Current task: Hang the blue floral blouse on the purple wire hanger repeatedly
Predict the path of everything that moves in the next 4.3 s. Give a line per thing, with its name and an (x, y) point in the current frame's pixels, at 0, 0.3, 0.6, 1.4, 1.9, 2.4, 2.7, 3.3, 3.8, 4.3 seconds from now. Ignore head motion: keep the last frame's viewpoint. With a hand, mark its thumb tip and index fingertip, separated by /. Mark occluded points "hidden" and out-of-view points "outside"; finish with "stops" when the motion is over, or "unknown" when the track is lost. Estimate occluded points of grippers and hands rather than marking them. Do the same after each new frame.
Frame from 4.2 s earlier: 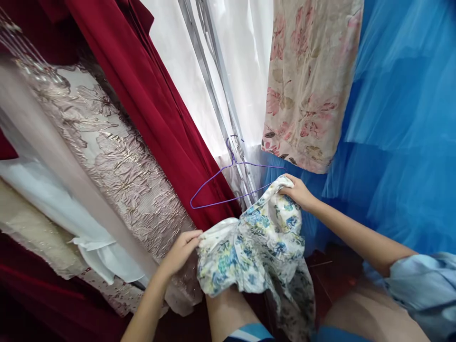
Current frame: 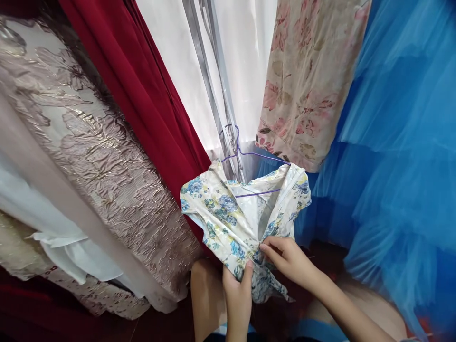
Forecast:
white blouse with blue flowers: (244, 228) (246, 229) (253, 228) (251, 216) (253, 211) (260, 216) (279, 215) (282, 239) (256, 256) (239, 244)
left hand: (250, 261)/(237, 248) (255, 259)/(248, 252) (270, 259)/(271, 265) (268, 246)/(270, 243) (243, 165)/(242, 171) (197, 199)/(196, 204) (251, 214)/(253, 217) (258, 236)/(270, 216) (214, 241)/(218, 243) (174, 205)/(178, 203)
right hand: (263, 245)/(267, 260) (265, 255)/(273, 268) (268, 221)/(272, 228) (255, 167)/(257, 174) (252, 178)/(253, 184) (264, 232)/(268, 237) (260, 238)/(256, 229) (270, 235)/(267, 236) (275, 198)/(273, 202) (262, 187)/(257, 184)

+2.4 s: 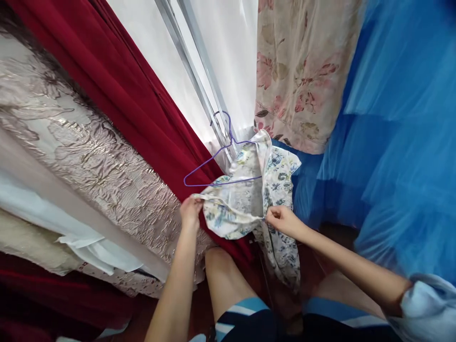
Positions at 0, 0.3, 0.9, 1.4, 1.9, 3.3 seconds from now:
white blouse with blue flowers: (262, 204) (280, 202) (284, 227) (258, 245) (242, 234) (266, 222)
purple wire hanger: (234, 160) (234, 160) (234, 160) (234, 160) (234, 160) (247, 156)
left hand: (198, 194)/(197, 198) (251, 204)/(253, 207) (260, 225)/(270, 205) (217, 233)/(222, 234) (173, 203)/(177, 200) (212, 177)/(208, 188)
right hand: (268, 221)/(272, 225) (262, 227)/(258, 218) (271, 224)/(269, 224) (274, 186)/(273, 190) (261, 175)/(257, 172) (297, 179)/(297, 147)

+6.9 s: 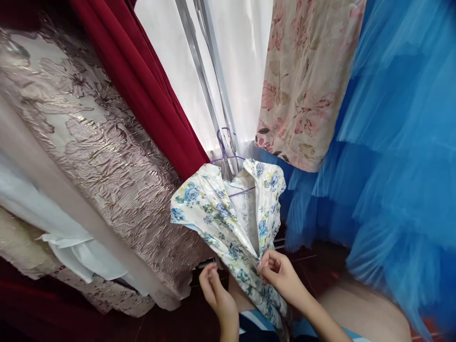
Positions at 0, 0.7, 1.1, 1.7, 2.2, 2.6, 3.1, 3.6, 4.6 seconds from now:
white blouse with blue flowers: (235, 228) (237, 223) (235, 214) (246, 215) (244, 214) (240, 208) (265, 231) (278, 255) (223, 227)
left hand: (214, 268)/(214, 262) (261, 282)/(267, 279) unknown
right hand: (258, 266)/(263, 269) (250, 221)/(260, 230) (235, 173)/(240, 172) (239, 180)/(243, 184) (233, 183)/(245, 185) (248, 200)/(248, 202) (261, 249)/(254, 234) (268, 211)/(264, 212) (254, 192)/(265, 199)

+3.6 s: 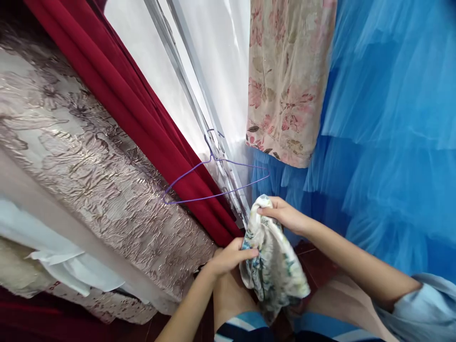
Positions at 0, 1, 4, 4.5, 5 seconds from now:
white blouse with blue flowers: (271, 256) (216, 232) (239, 256) (235, 236) (232, 226)
left hand: (258, 249)/(263, 243) (172, 191)/(173, 191) unknown
right hand: (257, 213)/(255, 214) (246, 194)/(258, 199) (239, 339)/(224, 303) unknown

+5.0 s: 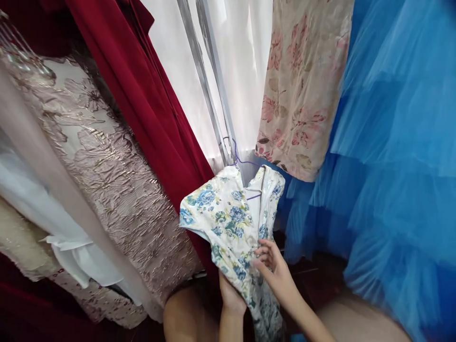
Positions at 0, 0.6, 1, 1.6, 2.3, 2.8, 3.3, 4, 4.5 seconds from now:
white blouse with blue flowers: (237, 233) (238, 239) (241, 230) (250, 229) (252, 225) (249, 213) (272, 227) (277, 259) (254, 256)
right hand: (258, 259)/(260, 244) (257, 259)/(259, 265) (257, 273)/(261, 281) (241, 180)/(246, 188) (243, 188)/(246, 195) (255, 224)/(257, 229) (257, 220)/(263, 210) (271, 211)/(274, 223) (269, 189)/(269, 193)

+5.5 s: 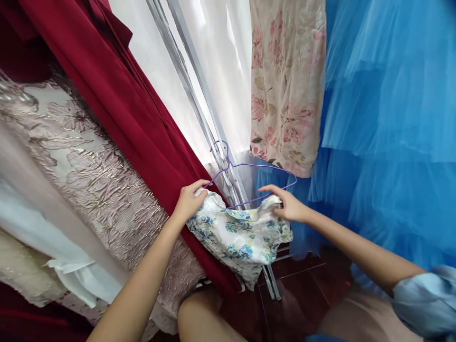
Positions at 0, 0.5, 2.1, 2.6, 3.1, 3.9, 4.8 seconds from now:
white blouse with blue flowers: (241, 236) (258, 232) (193, 260) (213, 251) (226, 245) (229, 240) (237, 243)
purple wire hanger: (239, 182) (235, 180) hidden hidden (225, 188) stops
left hand: (206, 191)/(211, 183) (203, 196)/(209, 192) unknown
right hand: (270, 208)/(261, 192) (301, 180)/(295, 183) (270, 287)/(261, 281) (278, 257)/(282, 234) (250, 260)/(253, 250) (255, 267)/(255, 272) (227, 176)/(228, 177)

